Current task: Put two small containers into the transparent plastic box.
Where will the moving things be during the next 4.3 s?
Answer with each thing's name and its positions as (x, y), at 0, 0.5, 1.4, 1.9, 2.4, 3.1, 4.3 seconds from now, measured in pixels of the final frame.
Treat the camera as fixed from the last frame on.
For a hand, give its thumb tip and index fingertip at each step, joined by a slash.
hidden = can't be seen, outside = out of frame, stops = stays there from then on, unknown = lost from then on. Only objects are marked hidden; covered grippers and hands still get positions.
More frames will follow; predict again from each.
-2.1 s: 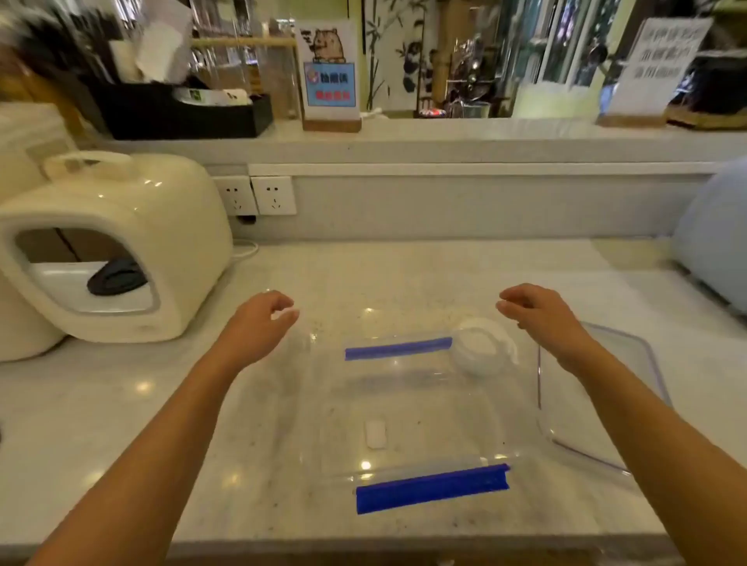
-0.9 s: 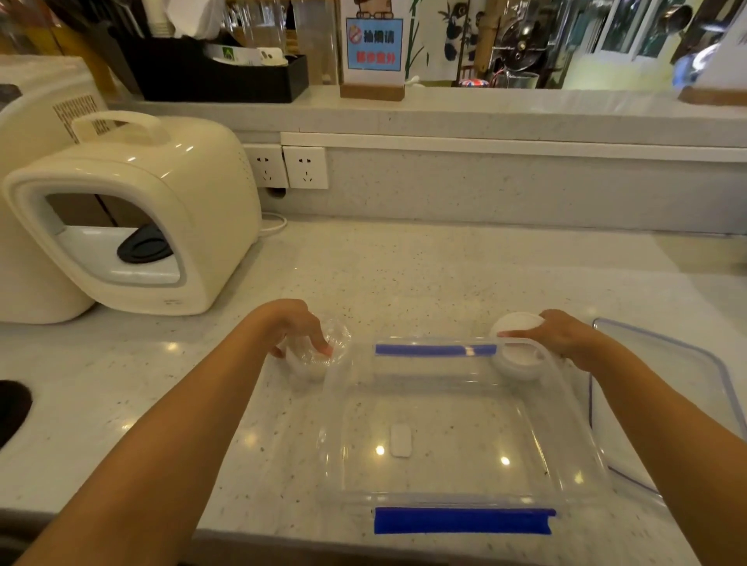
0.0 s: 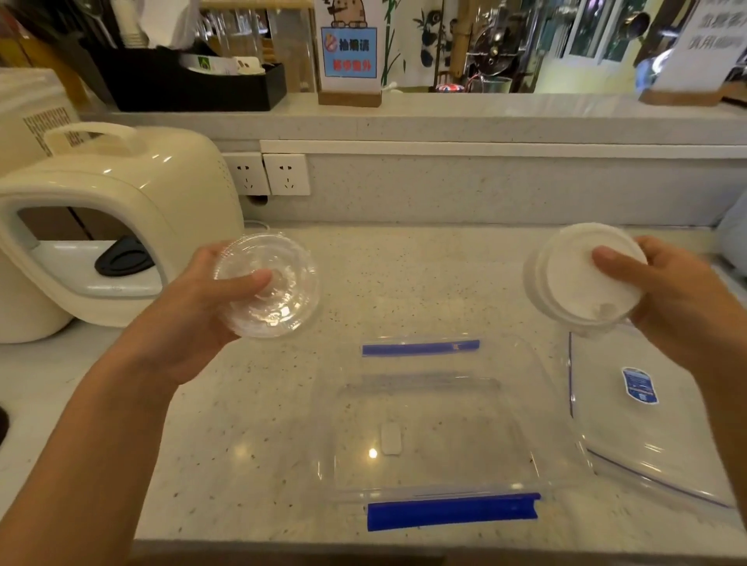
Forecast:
small clear round container: (266, 285) (396, 410) (399, 432) (386, 426) (390, 422) (387, 413) (387, 411)
small white round container: (587, 278) (494, 415) (485, 433) (483, 434) (476, 419) (475, 414) (479, 411)
left hand: (273, 280)/(274, 246) (418, 396)/(431, 363) (432, 465)/(429, 372) (406, 459)/(418, 376) (413, 455)/(418, 373) (405, 433)/(412, 391) (456, 359)/(453, 336)
right hand: (604, 254)/(586, 247) (472, 389)/(461, 373) (475, 459)/(439, 385) (473, 462)/(436, 387) (459, 449)/(443, 370) (462, 434)/(445, 369) (570, 378)/(561, 336)

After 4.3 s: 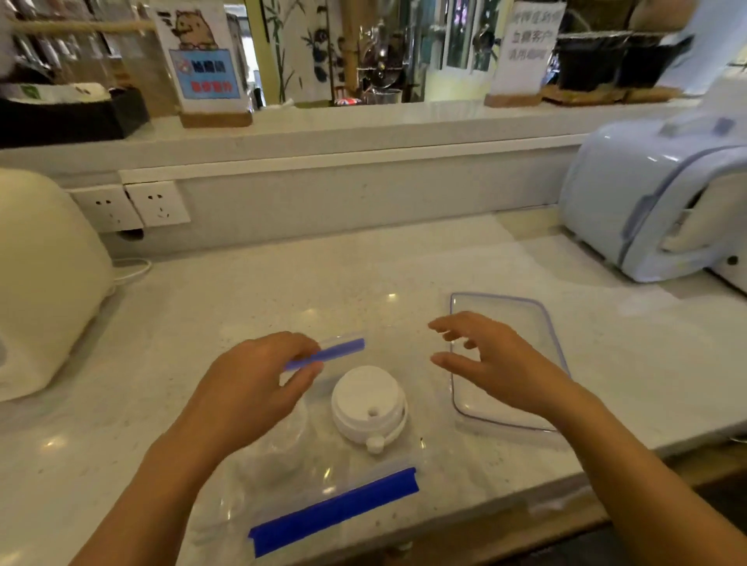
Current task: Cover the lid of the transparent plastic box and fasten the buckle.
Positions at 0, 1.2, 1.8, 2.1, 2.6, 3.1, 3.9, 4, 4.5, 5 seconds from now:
clear blue-rimmed box lid: (507, 357) (526, 321) (403, 242) (322, 305) (318, 390) (319, 400) (319, 409) (316, 412) stops
left hand: (326, 361)/(325, 338) (476, 260)/(476, 260) (323, 232)/(330, 227) (188, 299)/(214, 297) (211, 423)/(178, 394) (214, 435)/(192, 404) (296, 424)/(269, 362) stops
right hand: (428, 355)/(421, 319) (557, 418)/(593, 362) (487, 282)/(501, 270) (426, 295)/(424, 279) (409, 351)/(414, 325) (408, 367)/(411, 340) (383, 377)/(384, 329) (379, 363)/(382, 327) (325, 321)/(348, 340) (329, 322)/(348, 337)

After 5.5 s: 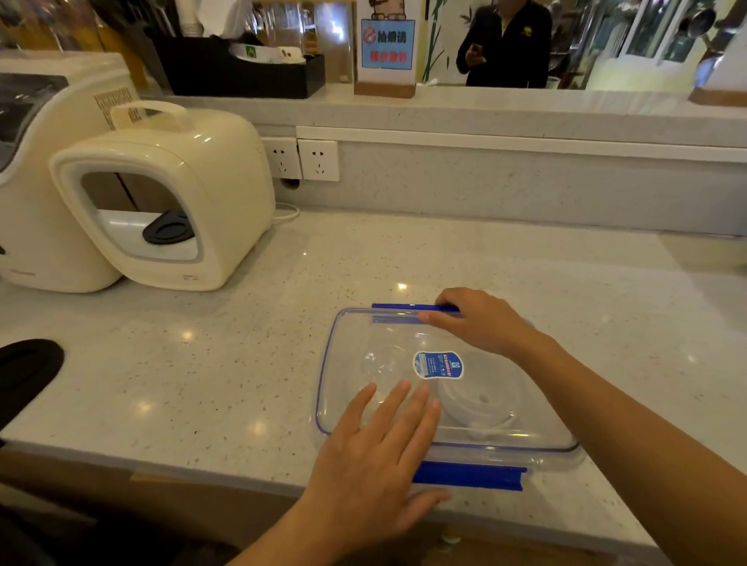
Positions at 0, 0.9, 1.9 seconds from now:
transparent plastic box with blue buckles: (438, 393) (442, 367) (449, 356)
clear blue-rimmed box lid: (439, 376) (443, 352) (448, 341)
left hand: (446, 492)/(430, 416) (459, 434)/(489, 371) (463, 431)/(485, 364)
right hand: (419, 312)/(430, 310) (429, 292)/(435, 295) (460, 319)/(455, 297)

